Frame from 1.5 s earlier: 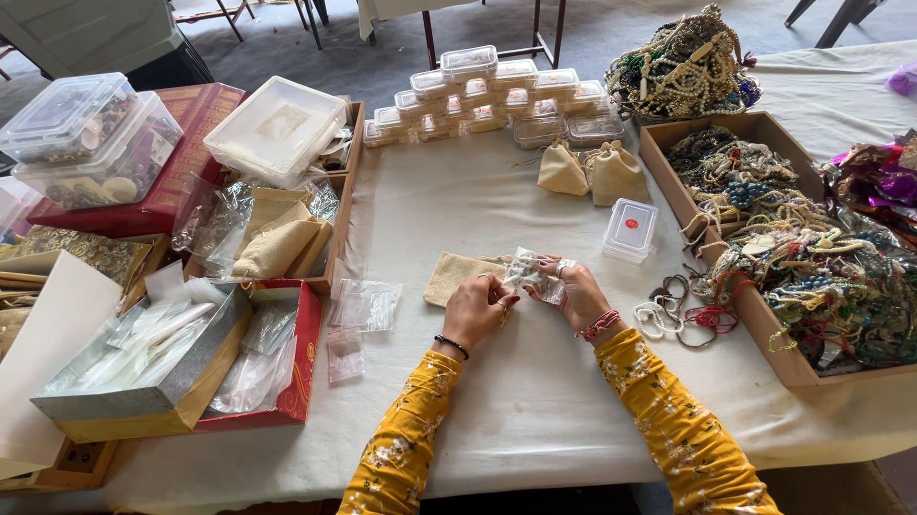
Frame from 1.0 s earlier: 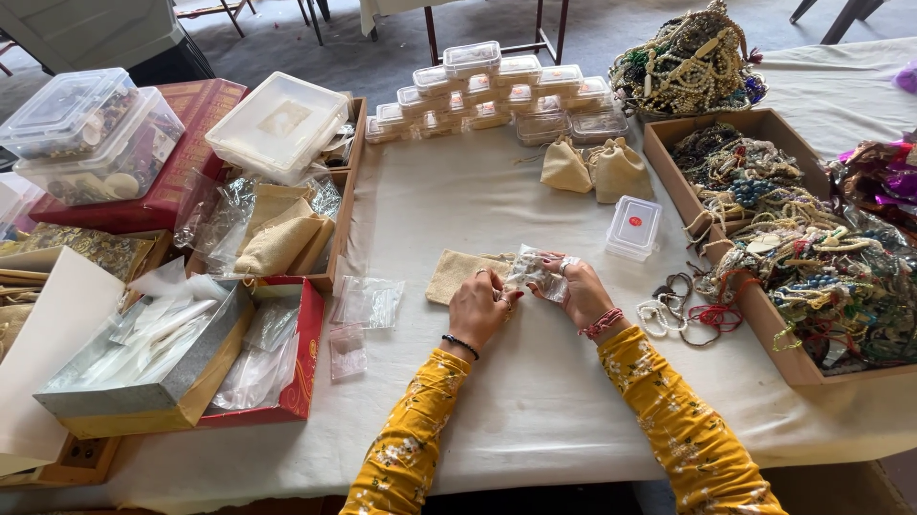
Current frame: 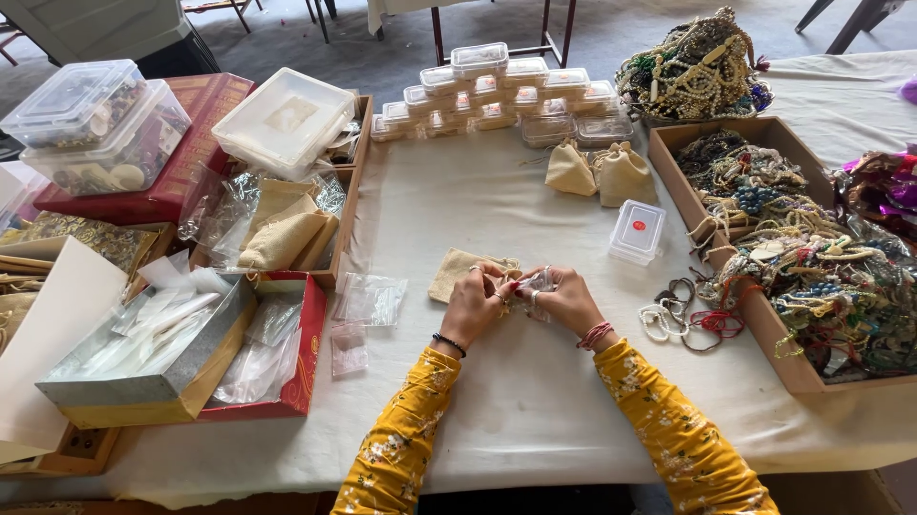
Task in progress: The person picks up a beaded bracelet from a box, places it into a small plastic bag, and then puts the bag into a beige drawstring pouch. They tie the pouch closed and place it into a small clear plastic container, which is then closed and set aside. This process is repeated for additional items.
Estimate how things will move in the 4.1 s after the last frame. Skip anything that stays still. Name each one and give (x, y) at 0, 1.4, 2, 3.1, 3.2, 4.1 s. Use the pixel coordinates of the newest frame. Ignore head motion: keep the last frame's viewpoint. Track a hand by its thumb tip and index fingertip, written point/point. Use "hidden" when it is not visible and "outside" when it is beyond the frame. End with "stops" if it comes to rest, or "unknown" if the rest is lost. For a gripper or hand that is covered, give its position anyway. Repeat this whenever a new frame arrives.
beige drawstring pouch: (467, 275) (483, 312) (494, 337) (504, 327) stops
left hand: (512, 282)/(499, 279) (487, 287)/(480, 277) (509, 302)/(512, 293) (508, 290)/(514, 311) (504, 285)/(515, 309) (509, 280)/(521, 264)

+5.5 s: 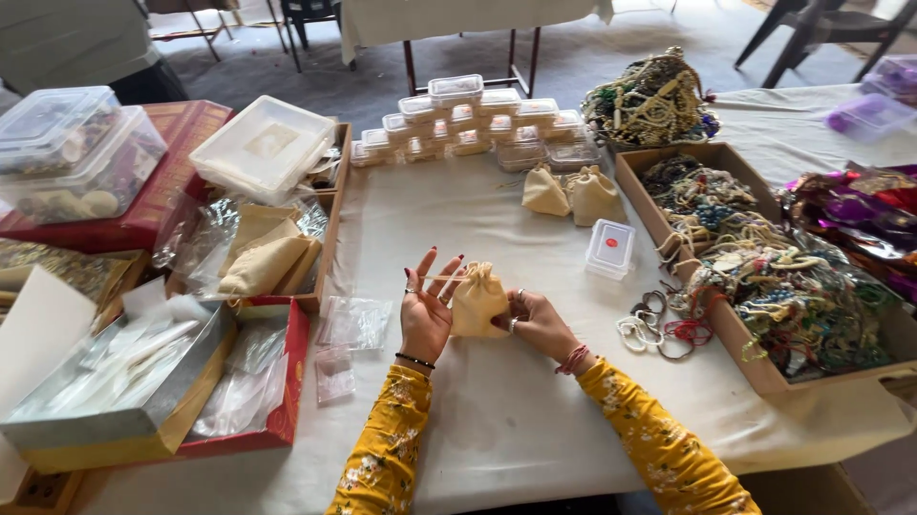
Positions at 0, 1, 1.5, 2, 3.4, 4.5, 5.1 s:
beige drawstring pouch: (479, 302) (607, 186) (594, 185) stops
beige drawstring pouch: (545, 192) (545, 192) (545, 192) (545, 192) (527, 181) (561, 248) (487, 299)
small clear container with red sticker: (610, 249) (610, 249) (530, 284) (510, 300) (503, 306) (493, 305) (491, 292)
left hand: (407, 271)/(434, 252) (425, 270)/(451, 266) (512, 320)/(487, 277) (518, 337)/(488, 278) (489, 348)/(476, 280) (482, 344)/(470, 283) (488, 341)/(457, 269)
right hand: (497, 325)/(492, 308) (608, 209)/(624, 192) (509, 289)/(541, 273) (503, 298)/(530, 273) (523, 223)/(525, 207) (584, 247)/(595, 226) (513, 299)/(514, 287)

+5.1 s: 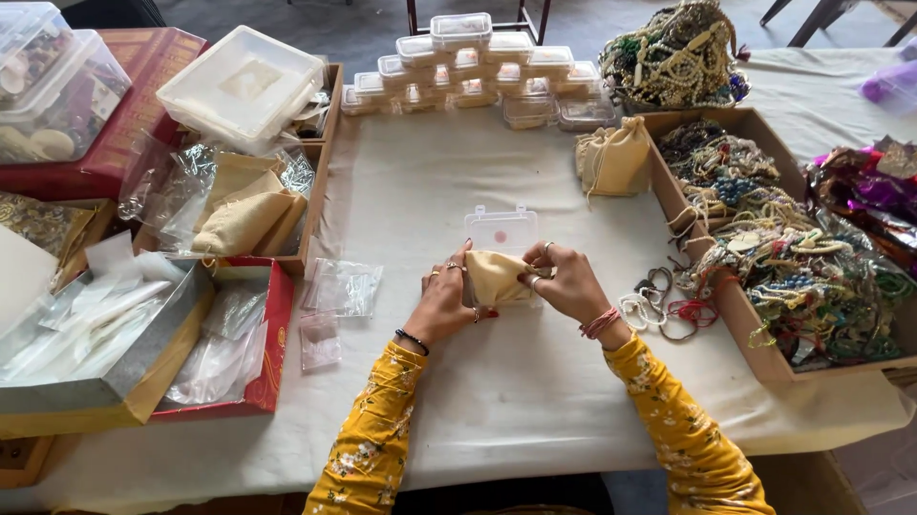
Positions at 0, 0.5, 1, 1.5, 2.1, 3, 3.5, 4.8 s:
beige drawstring pouch: (497, 276) (505, 284) (504, 283) (525, 277) (524, 278) (512, 284) (499, 286) (504, 298)
small clear container with red sticker: (502, 267) (506, 271) (501, 268) (514, 256) (510, 257) (510, 274) (500, 282) (505, 294)
left hand: (495, 319)/(465, 241) (492, 321)/(485, 271) (504, 323)/(499, 255) (507, 295)/(519, 263) (502, 299)/(520, 268) (509, 289)/(483, 252) (480, 317)/(491, 264) (485, 283)/(488, 263)
right hand: (524, 277)/(527, 264) (531, 275)/(528, 269) (531, 287)/(513, 273) (536, 276)/(536, 267) (539, 268)/(539, 263) (556, 277)/(529, 256) (520, 319)/(516, 273) (523, 286)/(517, 267)

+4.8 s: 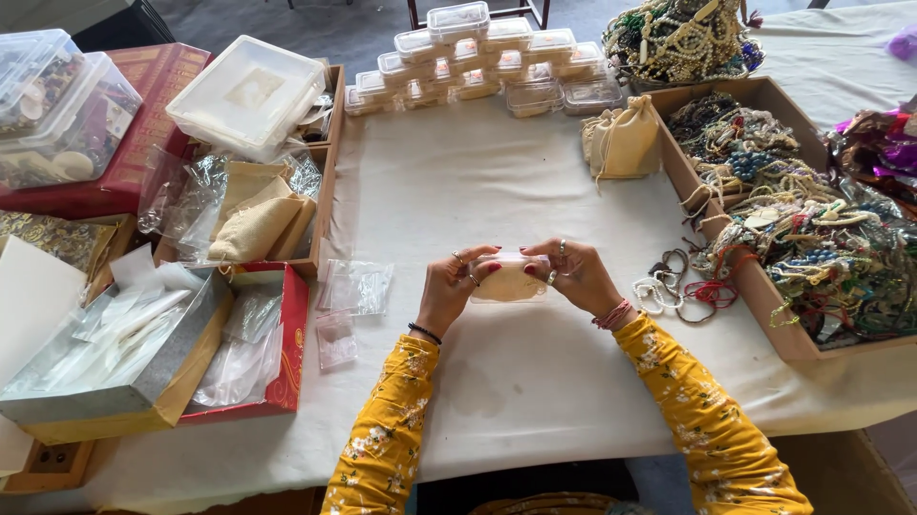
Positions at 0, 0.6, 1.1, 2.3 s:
beige drawstring pouch: (629, 139) (629, 139) (629, 139) (611, 140)
beige drawstring pouch: (509, 282) (508, 171) (474, 95) (472, 102)
small clear container with red sticker: (509, 278) (507, 168) (474, 92) (472, 99)
left hand: (494, 269)/(496, 250) (498, 279)/(476, 228) (497, 281)/(478, 239) (498, 286)/(480, 245)
right hand: (531, 270)/(524, 251) (531, 180)/(519, 170) (497, 105)/(489, 94) (600, 125)/(636, 83)

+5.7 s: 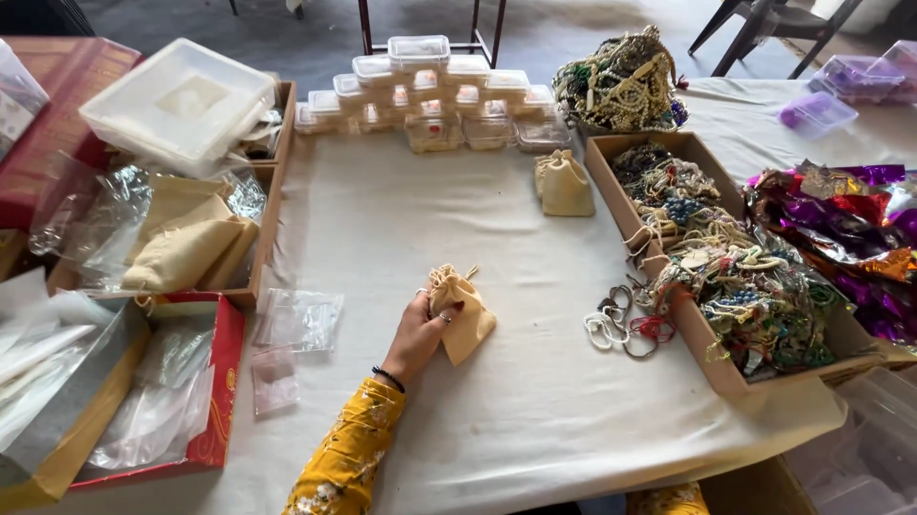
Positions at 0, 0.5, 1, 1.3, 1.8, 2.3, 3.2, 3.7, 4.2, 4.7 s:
beige drawstring pouch: (461, 313) (458, 313) (457, 317) (460, 317) (460, 317) (458, 314) (381, 294) (431, 305) (465, 329) (499, 279)
small clear hinged container: hidden hidden hidden outside (555, 236) (548, 246) (461, 311) (483, 311) (486, 324) (483, 317)
small clear hinged container: hidden hidden hidden outside (657, 282) (655, 303) (622, 317) stops
floral face mask: hidden hidden hidden outside (509, 507) stops
left hand: (453, 309)/(456, 290) (452, 309)/(452, 286) (453, 312)/(449, 286) (454, 312)/(453, 291) (453, 309)/(450, 290) (453, 311)/(448, 289) (329, 277)/(347, 257) (410, 291)/(408, 266) (462, 326)/(453, 276) (475, 356)/(454, 332)

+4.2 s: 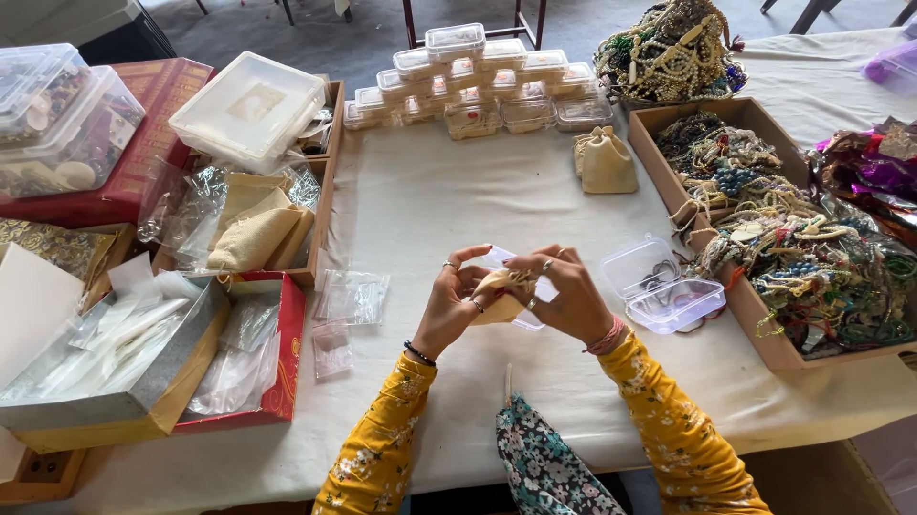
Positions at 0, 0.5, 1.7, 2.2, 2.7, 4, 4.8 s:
beige drawstring pouch: (502, 296) (535, 249) (507, 292) (508, 303) (502, 301) stops
left hand: (499, 295)/(491, 248) (514, 326)/(495, 303) (490, 273)/(490, 270) (488, 283)/(491, 280) (482, 284)/(478, 268) (500, 296)/(482, 275) (487, 294)/(479, 268)
right hand: (509, 293)/(507, 260) (549, 247)/(569, 232) (533, 291)/(536, 278) (525, 306)/(527, 299) (519, 294)/(520, 282) (535, 320)/(510, 299) (526, 316)/(527, 306)

